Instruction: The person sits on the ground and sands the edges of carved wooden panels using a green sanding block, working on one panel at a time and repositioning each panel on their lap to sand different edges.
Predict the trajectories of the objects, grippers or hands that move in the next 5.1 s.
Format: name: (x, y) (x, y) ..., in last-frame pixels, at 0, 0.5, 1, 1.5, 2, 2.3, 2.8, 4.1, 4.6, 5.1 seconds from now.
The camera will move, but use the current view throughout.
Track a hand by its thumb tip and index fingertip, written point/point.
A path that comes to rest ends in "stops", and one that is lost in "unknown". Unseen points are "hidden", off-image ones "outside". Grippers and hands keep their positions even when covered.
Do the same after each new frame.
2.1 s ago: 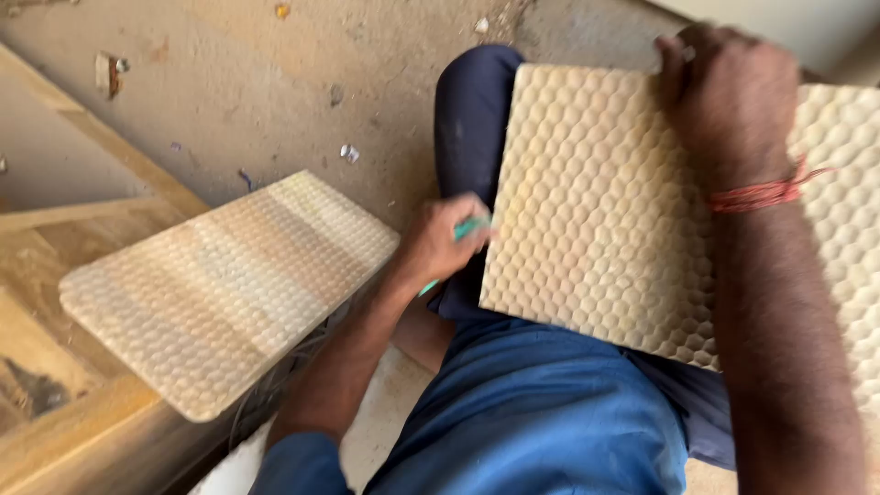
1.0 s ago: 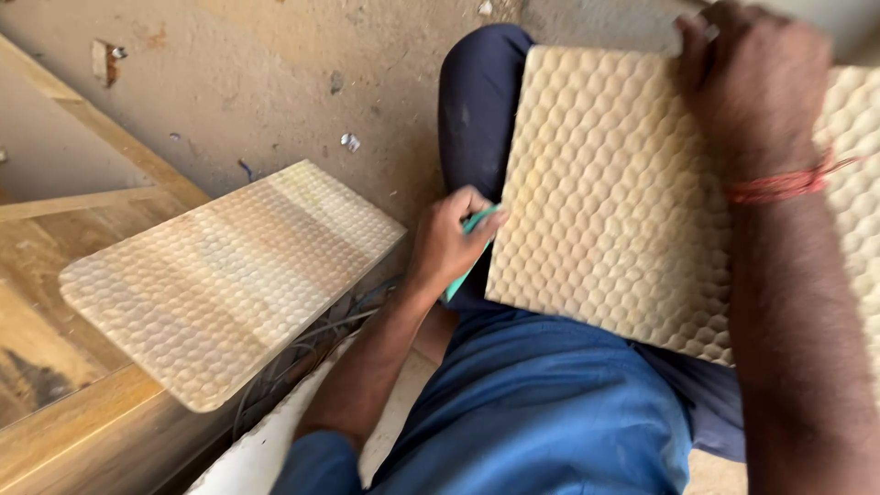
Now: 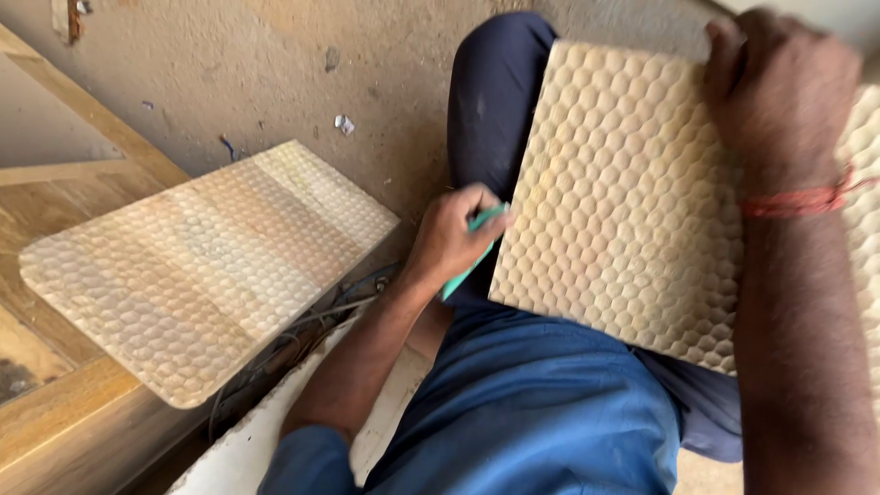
honeycomb-carved wooden panel with square corners: (732, 209) (733, 202) (738, 205) (742, 207) (745, 210) (746, 210) (750, 205) (785, 199) (798, 147) outside
green sanding tool: (472, 250) (475, 240) (465, 250) (477, 254) (478, 261) (483, 264) (486, 256) (481, 250) (507, 182) outside
left hand: (512, 215)/(491, 219) (514, 207)/(494, 209) (515, 225)/(494, 228) (519, 223)/(500, 228) (522, 229)/(502, 231) (525, 231)/(500, 230) (525, 220)/(502, 218) (519, 213)/(497, 219) (544, 131)/(518, 141) outside
right hand: (726, 32)/(747, 57) (727, 38)/(741, 57) (720, 17)/(737, 36) (725, 16)/(743, 30) (728, 16)/(751, 28) (717, 20)/(747, 27) (738, 20)/(750, 21) unknown

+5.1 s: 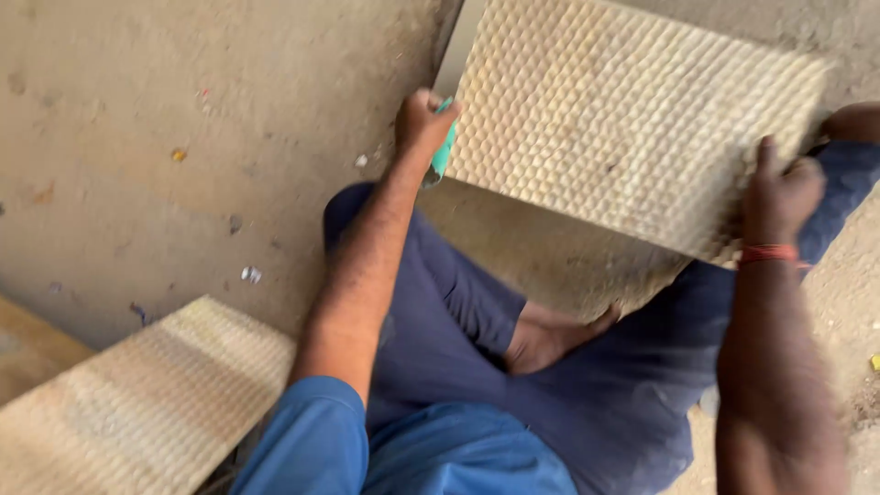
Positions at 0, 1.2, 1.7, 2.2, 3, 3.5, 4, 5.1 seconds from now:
honeycomb-carved wooden panel with square corners: (626, 121) (627, 101) (642, 146) (644, 156) (651, 160) stops
green sanding tool: (444, 142) (461, 133) (471, 179) (490, 194) (560, 214) (526, 219) (527, 214) (526, 208)
left hand: (461, 105)/(441, 112) (471, 94)/(457, 101) (486, 147)/(468, 153) (499, 155)/(487, 165) (512, 209)/(494, 204) (508, 151)/(524, 117) (521, 180)/(530, 99) (519, 165)/(531, 101)
right hand: (768, 155)/(778, 182) (730, 138)/(763, 155) (757, 161)/(794, 181) (701, 190)/(757, 184) (549, 226)/(561, 190) (529, 235)/(525, 201) (512, 226)/(513, 195) (514, 223)/(511, 189)

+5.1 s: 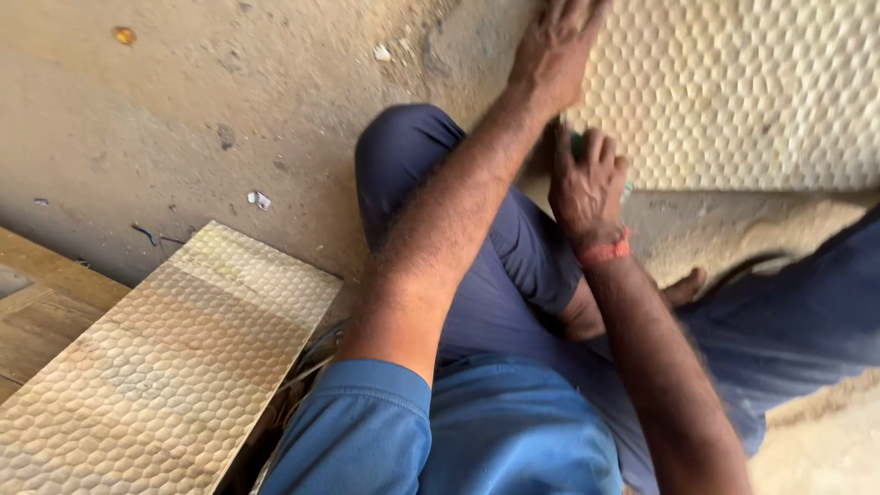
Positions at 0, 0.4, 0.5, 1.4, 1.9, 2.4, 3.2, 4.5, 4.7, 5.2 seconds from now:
honeycomb-carved wooden panel with square corners: (749, 71) (754, 59) (754, 68) (754, 65) (758, 66) (753, 67) (762, 58) stops
green sanding tool: (584, 151) (585, 155) (586, 157) (590, 151) (584, 146) (582, 155) (585, 154) (599, 163) (590, 156) (594, 152)
left hand: (570, 83)/outside (576, 89)/outside (569, 74)/outside (571, 82)/outside (567, 71)/outside (563, 58)/outside (563, 70)/outside (569, 126)/outside (567, 122)/outside (555, 70)/outside
right hand: (567, 169)/(567, 125) (569, 175)/(570, 133) (566, 173)/(567, 127) (570, 164)/(573, 131) (570, 167)/(567, 127) (569, 170)/(564, 135) (573, 170)/(567, 134) (588, 176)/(602, 138) (582, 168)/(592, 134) (578, 162)/(576, 123)

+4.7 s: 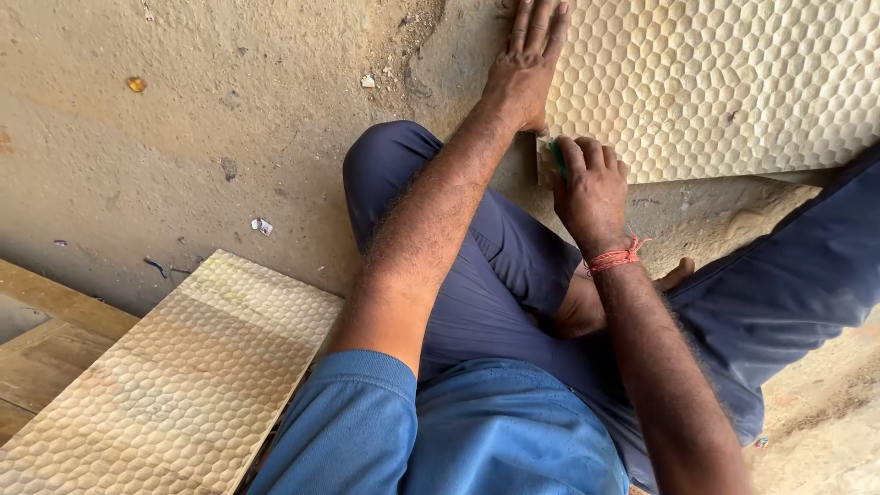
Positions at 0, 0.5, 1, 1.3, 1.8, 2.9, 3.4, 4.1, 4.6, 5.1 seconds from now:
green sanding tool: (561, 161) (565, 158) (566, 154) (585, 162) (579, 188) (559, 135) (559, 136) (561, 143) stops
left hand: (542, 132)/(560, 5) (526, 85)/(566, 2) (532, 84)/(567, 1) (531, 86)/(568, 3) (533, 83)/(568, 0) (535, 77)/outside (535, 84)/(569, 3) (539, 72)/outside stops
right hand: (554, 172)/(561, 140) (552, 168)/(546, 131) (551, 168)/(544, 139) (569, 166)/(580, 140) (558, 165)/(578, 152) (547, 127)/(563, 126) stops

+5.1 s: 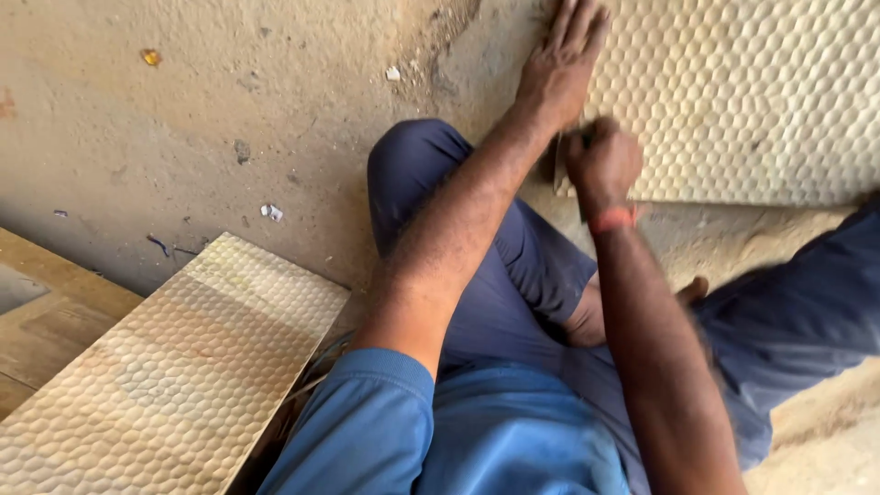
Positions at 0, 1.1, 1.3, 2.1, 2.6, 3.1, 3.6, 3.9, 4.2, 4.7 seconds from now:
green sanding tool: (582, 148) (581, 161) (577, 161) (598, 204) (581, 158) (580, 156) (579, 151) (578, 153) (579, 153) (582, 145)
left hand: (562, 68)/(602, 2) (567, 70)/(600, 8) (560, 77)/(595, 8) (558, 109)/outside (557, 90)/(599, 0) (551, 80)/outside (552, 80)/(600, 3) (558, 73)/(602, 1) (551, 72)/(598, 0) (562, 66)/outside
right hand: (570, 134)/(584, 135) (571, 138)/(584, 141) (568, 144)/(582, 145) (587, 165)/(601, 171) (567, 144)/(588, 145) stops

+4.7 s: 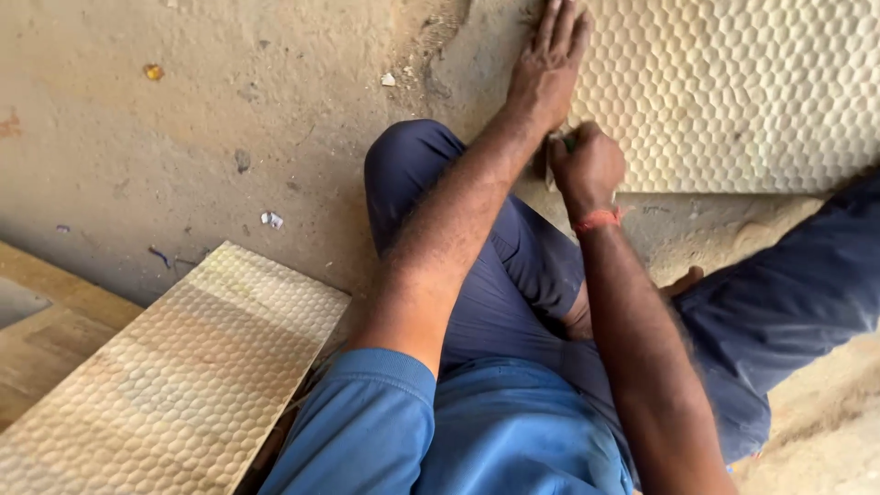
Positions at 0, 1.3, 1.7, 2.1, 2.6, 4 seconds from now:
green sanding tool: (569, 150) (570, 151) (574, 174) (572, 155) (569, 152) (615, 226)
left hand: (549, 74)/(584, 10) (545, 75)/(583, 7) (547, 76)/(586, 6) (548, 77)/(587, 7) (549, 77)/(585, 7) (558, 148)/(584, 15)
right hand: (556, 144)/(573, 148) (558, 136)/(576, 144) (557, 151)/(577, 152) (558, 145)/(574, 144) (557, 145)/(571, 147) (633, 180)/(654, 188)

